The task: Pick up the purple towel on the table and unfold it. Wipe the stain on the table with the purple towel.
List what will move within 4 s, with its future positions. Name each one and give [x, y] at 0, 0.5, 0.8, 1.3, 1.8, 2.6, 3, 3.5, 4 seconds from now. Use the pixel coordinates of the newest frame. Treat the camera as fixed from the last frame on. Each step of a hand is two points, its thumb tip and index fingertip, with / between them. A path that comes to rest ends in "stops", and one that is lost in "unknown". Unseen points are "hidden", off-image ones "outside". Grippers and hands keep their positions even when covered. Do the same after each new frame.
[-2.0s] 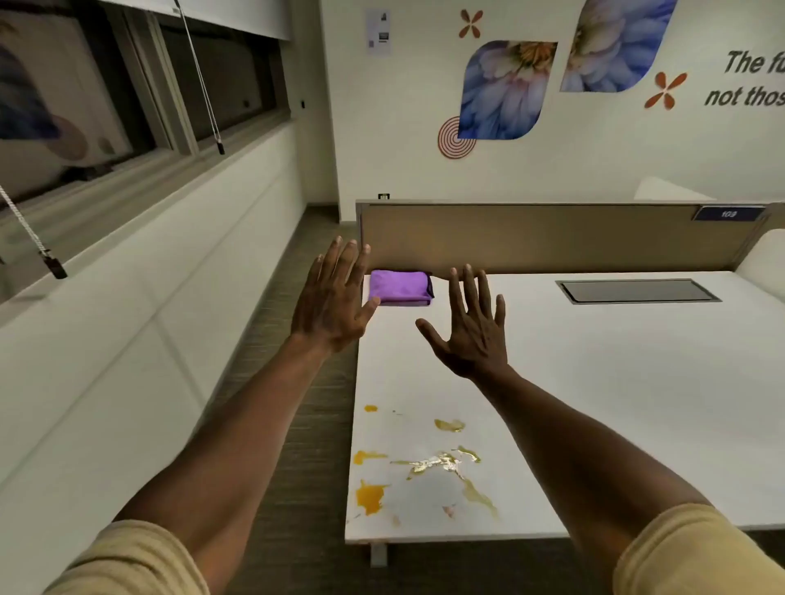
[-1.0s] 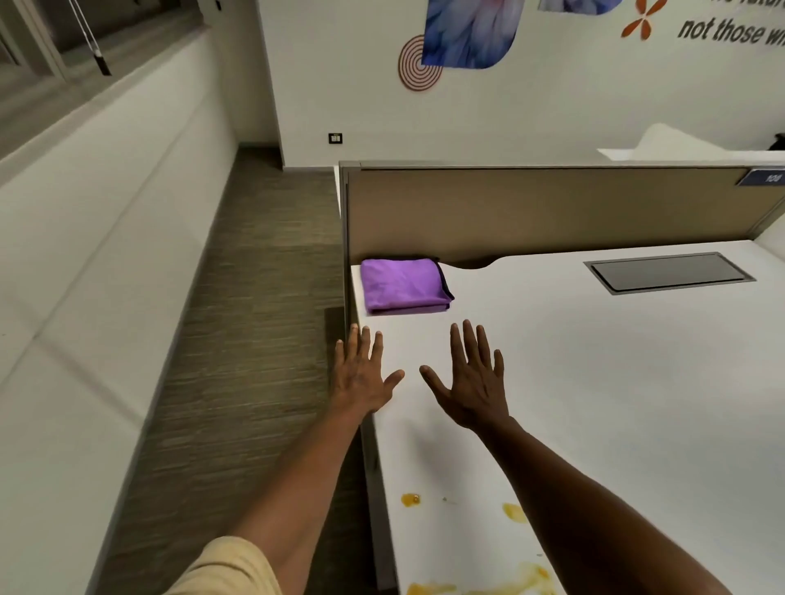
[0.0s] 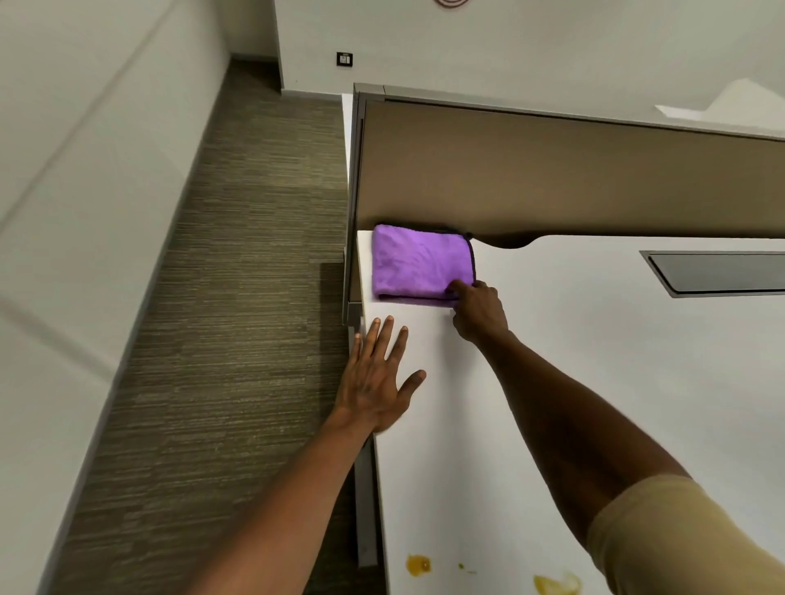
purple towel with black trim: [422, 264] [426, 299] [466, 324] [593, 346] [690, 417] [616, 561] [595, 545] outside outside
left hand: [420, 367]/[401, 324] [424, 368]/[396, 326] [436, 357]/[381, 302] [460, 384]/[461, 386] [556, 364]/[565, 362] [469, 462]/[492, 446] [455, 476]/[454, 450] [472, 467]/[482, 430] [472, 469]/[482, 432]
right hand: [457, 312]/[450, 293] [464, 291]/[467, 285] [506, 273]/[495, 263] [739, 292]/[714, 285] outside outside [603, 573]/[587, 519] outside outside

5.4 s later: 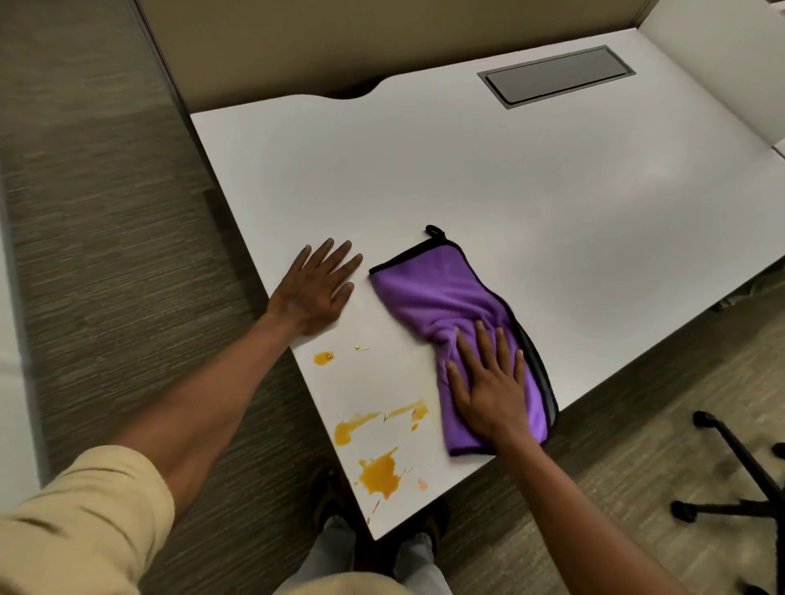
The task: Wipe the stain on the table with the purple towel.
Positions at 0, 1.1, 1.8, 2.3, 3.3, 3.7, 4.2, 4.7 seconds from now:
purple towel with black trim: [470, 339] [452, 331] [488, 359] [494, 373] [457, 393] [448, 379] [430, 358] [434, 379]
left hand: [347, 284]/[356, 255] [347, 284]/[354, 253] [346, 281]/[355, 251] [346, 284]/[354, 254] [343, 285]/[340, 252] [336, 290]/[336, 256] stops
right hand: [453, 365]/[463, 330] [429, 336]/[437, 307] [475, 362]/[483, 335] [478, 397]/[487, 361] [425, 454]/[427, 407] [414, 414]/[411, 371] [391, 366]/[393, 327] [399, 412]/[394, 368]

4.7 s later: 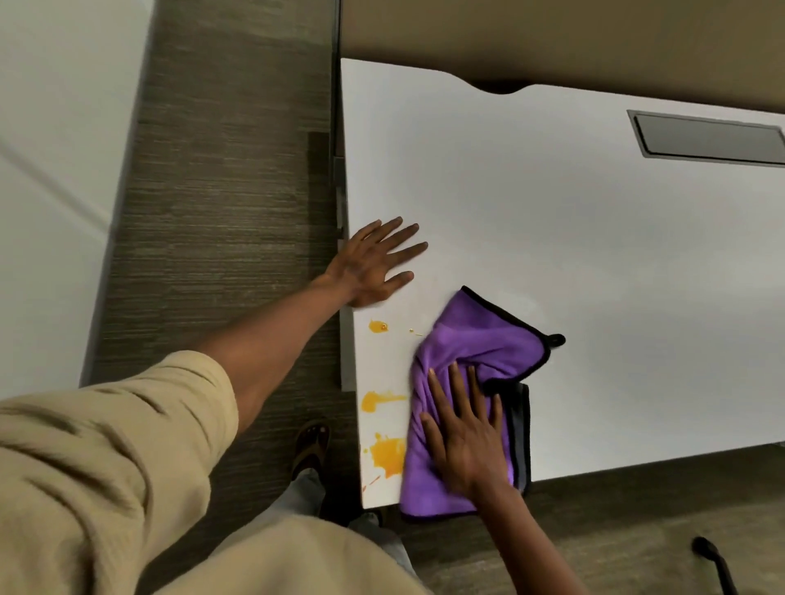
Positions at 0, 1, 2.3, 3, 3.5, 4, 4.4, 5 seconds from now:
purple towel with black trim: [473, 390] [463, 355] [434, 347] [432, 331] [449, 344] [469, 365] [486, 393] [493, 414]
left hand: [409, 272]/[422, 239] [410, 271]/[422, 237] [404, 257]/[414, 228] [408, 264]/[414, 223] [410, 266]/[416, 223] [412, 270]/[418, 228] [411, 271]/[418, 231] [426, 309]/[447, 273]
right hand: [428, 406]/[438, 364] [427, 376]/[433, 338] [405, 361]/[395, 331] [392, 349]/[389, 317] [419, 361]/[421, 331] [447, 389]/[451, 356] [476, 441]/[476, 406] [459, 468]/[468, 431]

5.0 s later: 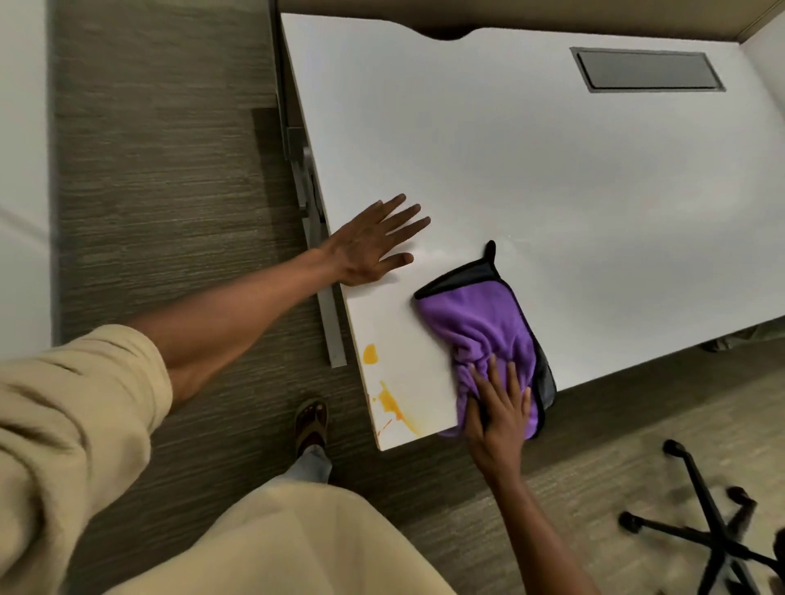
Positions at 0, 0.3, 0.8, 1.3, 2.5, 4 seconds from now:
purple towel with black trim: [487, 346] [472, 355] [453, 363] [445, 367] [420, 353] [446, 362]
left hand: [410, 258]/[424, 221] [414, 268]/[428, 236] [414, 271]/[427, 238] [416, 271]/[427, 236] [412, 259]/[424, 231] [414, 284]/[432, 247]
right hand: [463, 399]/[466, 366] [467, 424]/[460, 390] [458, 419]/[452, 386] [433, 425]/[429, 391] [388, 376]/[373, 347] [441, 404]/[434, 372]

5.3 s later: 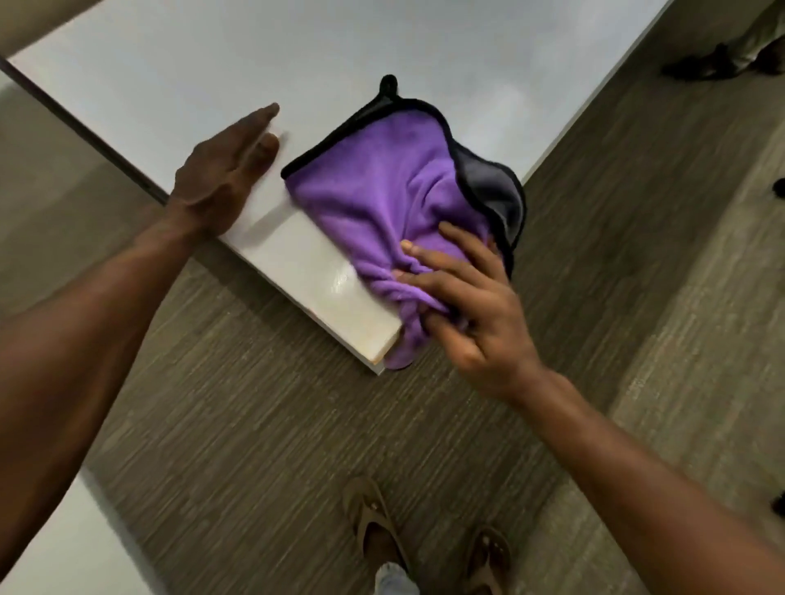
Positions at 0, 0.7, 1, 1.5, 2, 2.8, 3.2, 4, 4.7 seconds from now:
purple towel with black trim: [405, 215] [410, 207] [414, 204] [405, 212] [394, 234] [386, 233] [383, 229] [388, 241] [365, 278]
left hand: [271, 135]/[272, 110] [277, 142]/[274, 112] [286, 146]/[280, 112] [292, 153]/[285, 118] [281, 165]/[281, 114] [283, 166]/[282, 120] [284, 165]/[280, 116] [272, 162]/[269, 111] [268, 160]/[260, 109]
right hand: [424, 302]/[403, 266] [449, 279]/[438, 233] [431, 298]/[422, 255] [422, 300]/[400, 262] [415, 325]/[395, 289] [421, 297]/[391, 263] [411, 315]/[386, 274] [428, 276]/[403, 246] [349, 293]/[321, 264]

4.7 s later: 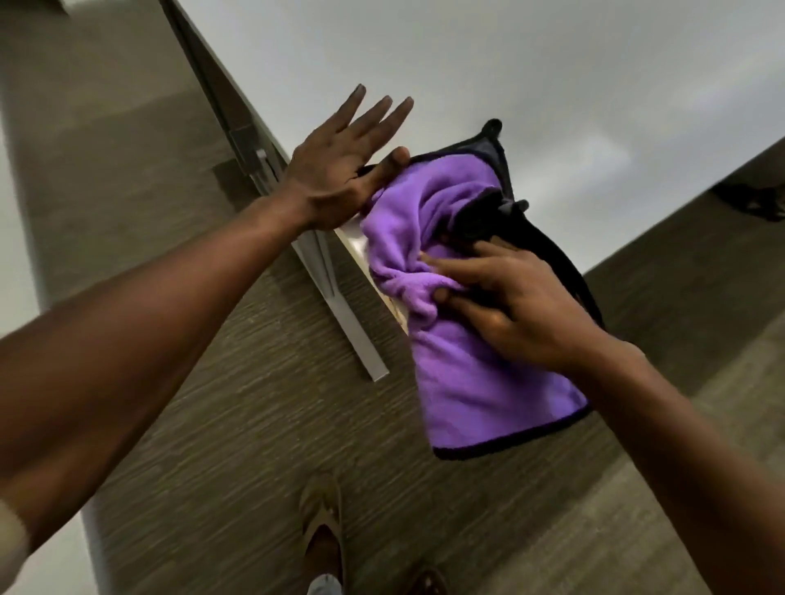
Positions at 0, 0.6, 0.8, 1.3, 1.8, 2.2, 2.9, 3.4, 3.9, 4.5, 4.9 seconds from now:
purple towel with black trim: [460, 290] [453, 267] [483, 250] [466, 265] [450, 271] [469, 251] [462, 262] [463, 259] [457, 258] [454, 266] [447, 274]
right hand: [441, 298]/[421, 262] [484, 325]/[457, 287] [498, 344]/[481, 308] [433, 273]/[415, 241] [462, 327]/[433, 283] [459, 363]/[472, 317] [459, 366]/[465, 310] [435, 371]/[451, 317] [426, 357]/[447, 320] [428, 362]/[444, 325] [436, 316]/[446, 313]

